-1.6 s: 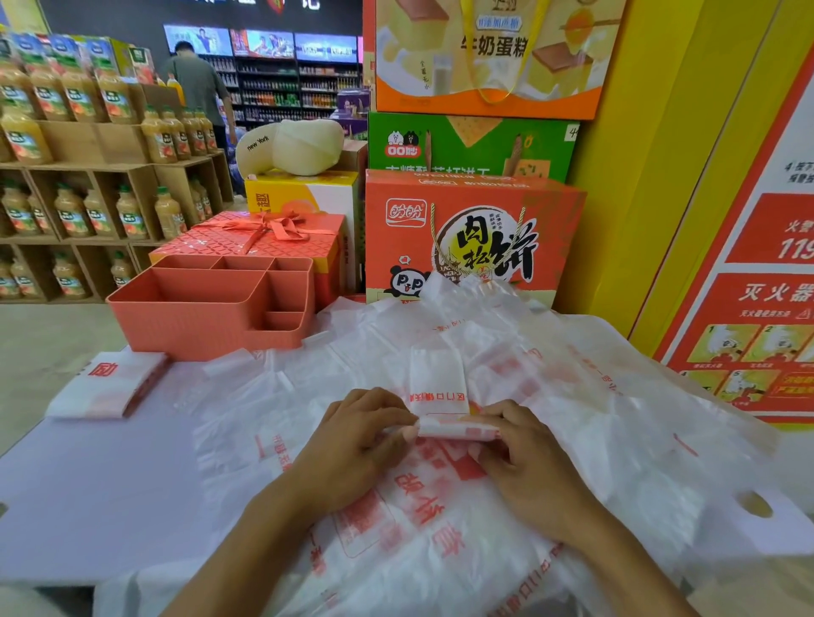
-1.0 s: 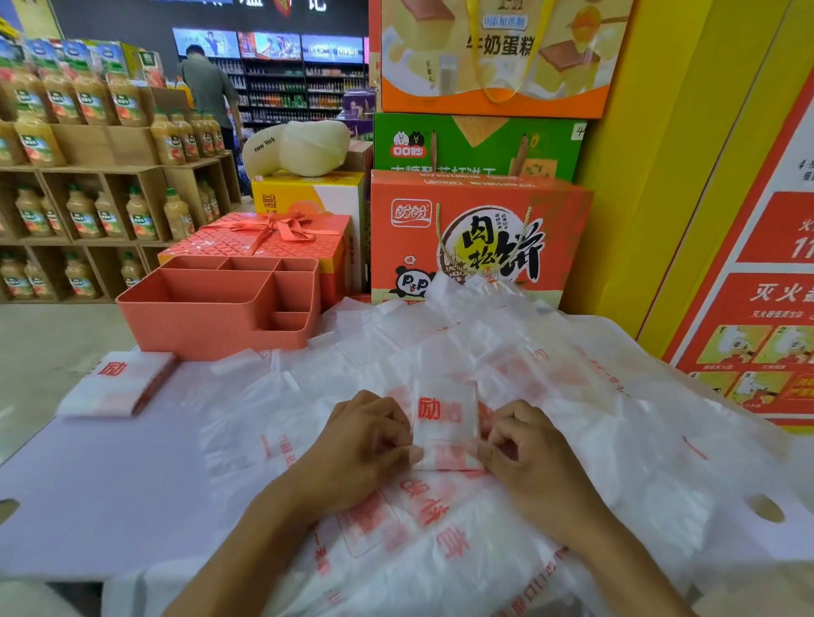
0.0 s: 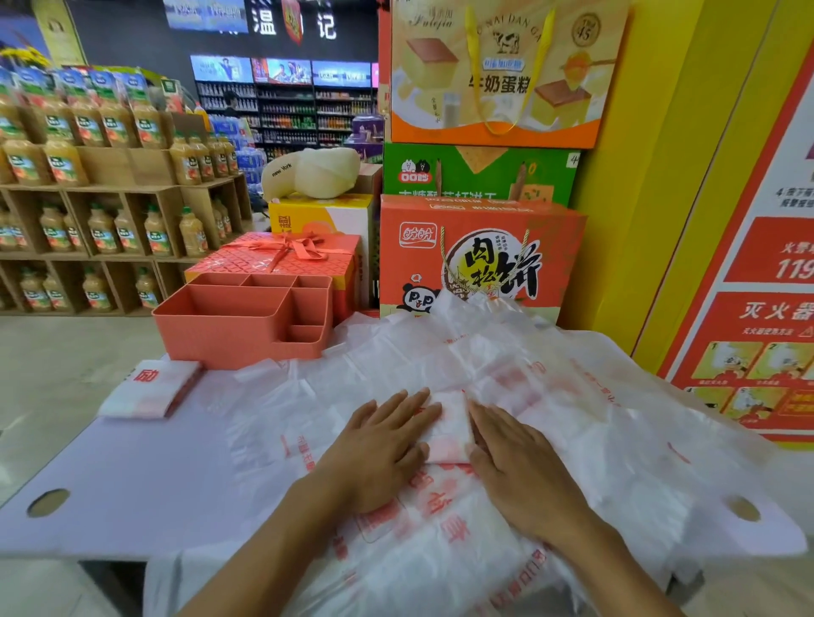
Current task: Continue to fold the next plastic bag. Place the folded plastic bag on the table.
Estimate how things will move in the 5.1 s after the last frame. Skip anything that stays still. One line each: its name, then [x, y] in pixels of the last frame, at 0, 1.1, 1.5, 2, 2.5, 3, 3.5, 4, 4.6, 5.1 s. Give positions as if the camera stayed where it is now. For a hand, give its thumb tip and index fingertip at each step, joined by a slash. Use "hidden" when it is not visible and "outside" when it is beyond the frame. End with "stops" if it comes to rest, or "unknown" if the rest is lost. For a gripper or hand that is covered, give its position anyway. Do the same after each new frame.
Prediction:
white plastic bag with red print: [440, 429] [257, 379] [192, 383] [201, 390] [203, 391] [210, 393] [204, 392] stops
white plastic bag with red print: [443, 494] [455, 441] [448, 437] [452, 439] [452, 439] [452, 439] [467, 438] [479, 421] [479, 431] [478, 439]
left hand: [426, 440]/[440, 398] [229, 411]/[268, 362] [190, 407]/[207, 364] [217, 409]/[209, 366] [214, 403]/[218, 366] [217, 405]/[214, 370] [302, 443]/[305, 396] [413, 484]/[415, 429] [398, 528]/[406, 452] [361, 519]/[374, 465]
right hand: [471, 438]/[471, 394] [498, 432]/[487, 396] [456, 430]/[453, 392] [360, 440]/[376, 394] [382, 437]/[395, 392] [381, 436]/[395, 395] [486, 471]/[475, 426] [461, 458]/[474, 409] [584, 543]/[559, 462] [660, 506]/[637, 488]

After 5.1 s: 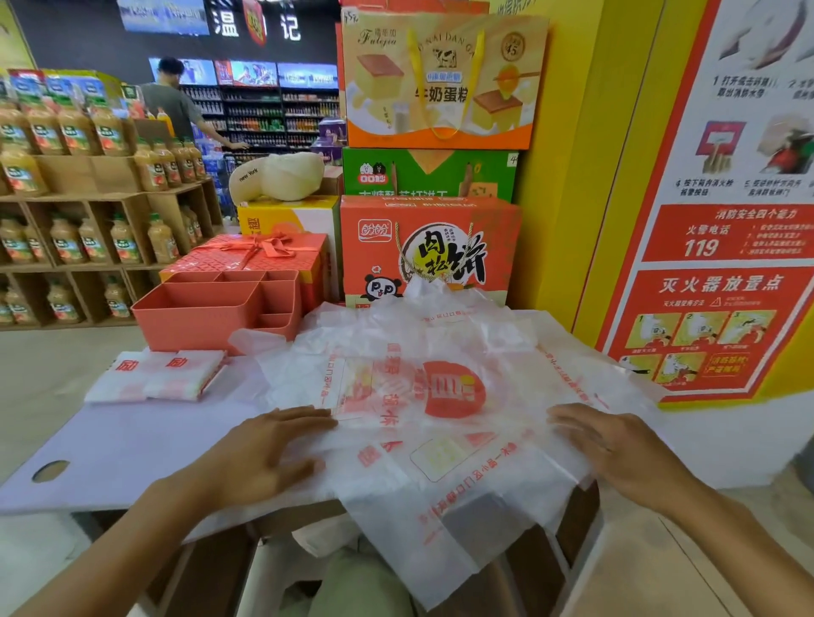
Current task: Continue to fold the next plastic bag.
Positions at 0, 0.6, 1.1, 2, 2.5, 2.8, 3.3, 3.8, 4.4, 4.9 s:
white plastic bag with red print: [420, 392] [424, 401] [424, 403] [432, 415] [426, 416] [424, 418] [420, 398] [415, 395] [403, 391] [401, 391]
left hand: [324, 459]/[337, 421] [286, 394]/[296, 399] [352, 429]/[361, 394] [310, 404]/[317, 389] [374, 439]/[375, 396] [368, 442]/[372, 396] [333, 397]/[338, 377] [343, 422]/[356, 373] [364, 417]/[367, 380] [354, 413]/[358, 380]
right hand: [561, 432]/[548, 423] [636, 405]/[609, 393] [510, 437]/[508, 402] [550, 402]/[552, 374] [471, 438]/[475, 399] [496, 424]/[484, 397] [518, 389]/[512, 363] [533, 393]/[517, 361] [496, 396]/[487, 371] [570, 376]/[563, 367]

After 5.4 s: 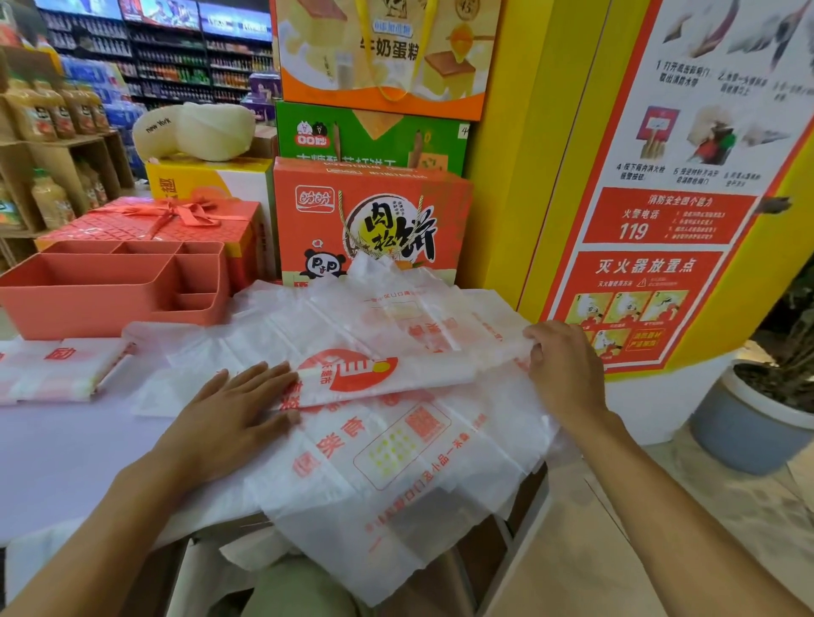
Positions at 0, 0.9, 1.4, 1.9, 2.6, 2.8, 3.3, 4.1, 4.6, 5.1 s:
white plastic bag with red print: [346, 378] [326, 385] [320, 379] [328, 326] [365, 370] [366, 371] [371, 369] [368, 351] [367, 354] [359, 360]
left hand: [292, 409]/[299, 369] [293, 408]/[297, 368] [290, 395]/[294, 374] [226, 308]/[281, 282] [332, 339]/[357, 319] [346, 340]/[353, 328] [308, 414]/[343, 383] [348, 396]/[321, 412] [335, 387]/[349, 362] [314, 401]/[342, 371]
right hand: [539, 346]/[530, 332] [405, 385]/[403, 353] [412, 400]/[397, 367] [435, 390]/[432, 366] [377, 503]/[355, 463] [381, 499]/[354, 454] [357, 474]/[362, 411] [382, 386]/[391, 378] [379, 380]/[386, 358] [351, 420]/[369, 366]

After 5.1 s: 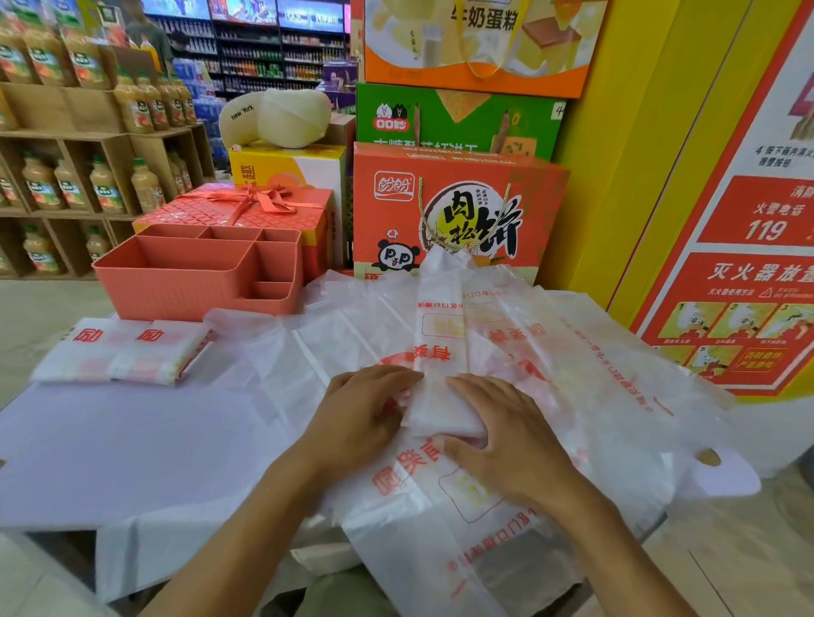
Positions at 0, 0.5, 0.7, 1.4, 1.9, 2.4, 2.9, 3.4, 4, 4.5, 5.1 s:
white plastic bag with red print: [440, 366] [447, 378] [446, 388] [444, 387] [461, 390] [457, 386] [448, 389] [441, 394] [440, 399] stops
left hand: [390, 407]/[419, 376] [423, 398]/[409, 418] [423, 402]/[401, 428] [409, 408]/[416, 354] [427, 391]/[430, 383] [432, 423]/[422, 422] [428, 409]/[403, 426] [423, 403]/[426, 357] [431, 408]/[424, 360] [422, 406]/[431, 361] [430, 410]/[440, 367]
right hand: [433, 435]/[450, 373] [478, 399]/[471, 377] [472, 400]/[475, 370] [461, 395]/[461, 362] [490, 414]/[465, 371] [474, 394]/[470, 418] [470, 404]/[458, 370] [472, 411]/[465, 358] [472, 404]/[460, 357] [474, 408]/[456, 363] [469, 411]/[459, 363]

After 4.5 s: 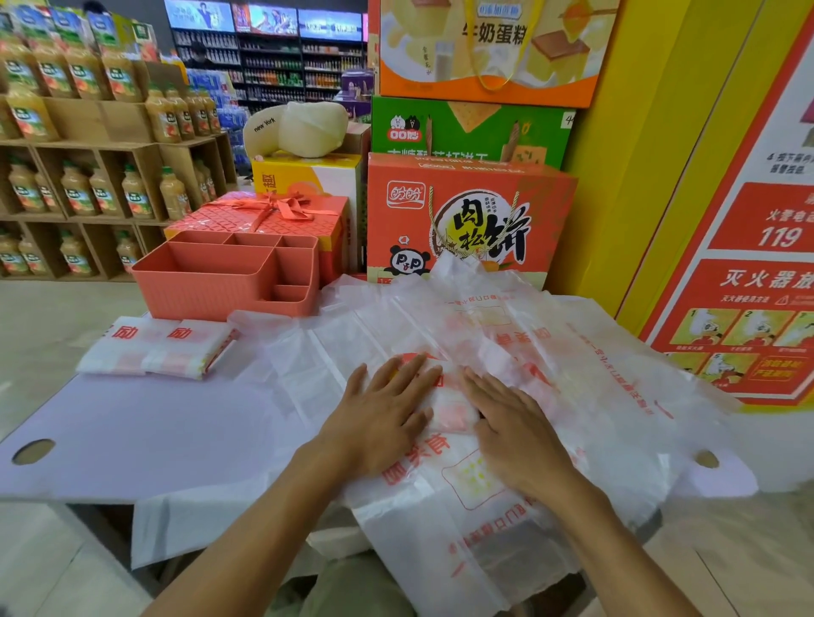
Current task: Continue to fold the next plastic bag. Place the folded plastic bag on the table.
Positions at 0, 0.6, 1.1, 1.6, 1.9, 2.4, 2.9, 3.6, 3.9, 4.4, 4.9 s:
white plastic bag with red print: [448, 399] [447, 399] [434, 388] [371, 393] [350, 398] [224, 405] [85, 411] [74, 415] [64, 412] stops
white plastic bag with red print: [434, 441] [434, 441] [434, 441] [434, 441] [435, 428] [426, 425] [420, 411] [431, 414] [449, 415] [472, 395] [469, 377]
left hand: [427, 403]/[437, 361] [435, 407]/[446, 367] [435, 400]/[440, 359] [397, 421]/[382, 357] [363, 422]/[379, 367] [223, 439]/[245, 388] [102, 413]/[102, 377] [98, 411]/[101, 363] [232, 430]/[234, 373] [396, 416]/[399, 374] [393, 401]/[395, 361]
right hand: [477, 406]/[461, 363] [471, 408]/[463, 363] [473, 411]/[478, 369] [482, 421]/[480, 371] [473, 415]/[473, 383] [385, 418]/[387, 373] [388, 415]/[390, 366] [408, 398]/[417, 374] [429, 455]/[461, 406] [506, 422]/[500, 371] [526, 434]/[531, 379]

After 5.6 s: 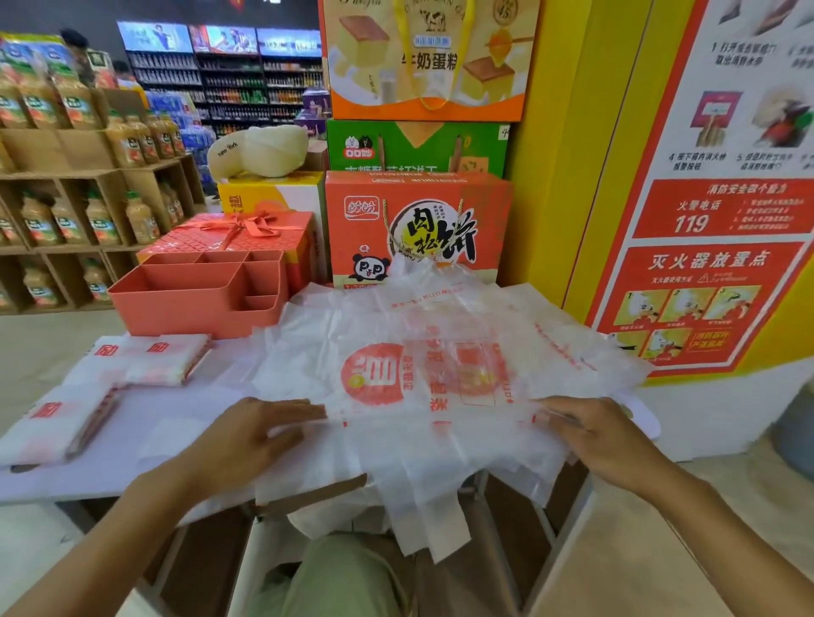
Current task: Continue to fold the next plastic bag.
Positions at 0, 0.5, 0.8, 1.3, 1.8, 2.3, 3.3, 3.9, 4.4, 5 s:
left hand: [308, 428]/[330, 415] [266, 378]/[275, 383] [295, 390]/[316, 360] [350, 391]/[360, 364] [341, 388]/[354, 360] [349, 396]/[349, 359] [351, 398]/[358, 362] [354, 416]/[361, 374] [307, 352]/[309, 354] [364, 372]/[367, 361]
right hand: [539, 415]/[520, 413] [563, 380]/[558, 391] [558, 380]/[553, 385] [558, 375]/[556, 388] [452, 389]/[444, 360] [499, 399]/[501, 362] [464, 393]/[474, 356] [500, 407]/[486, 365] [537, 361]/[533, 347] [459, 371]/[453, 360]

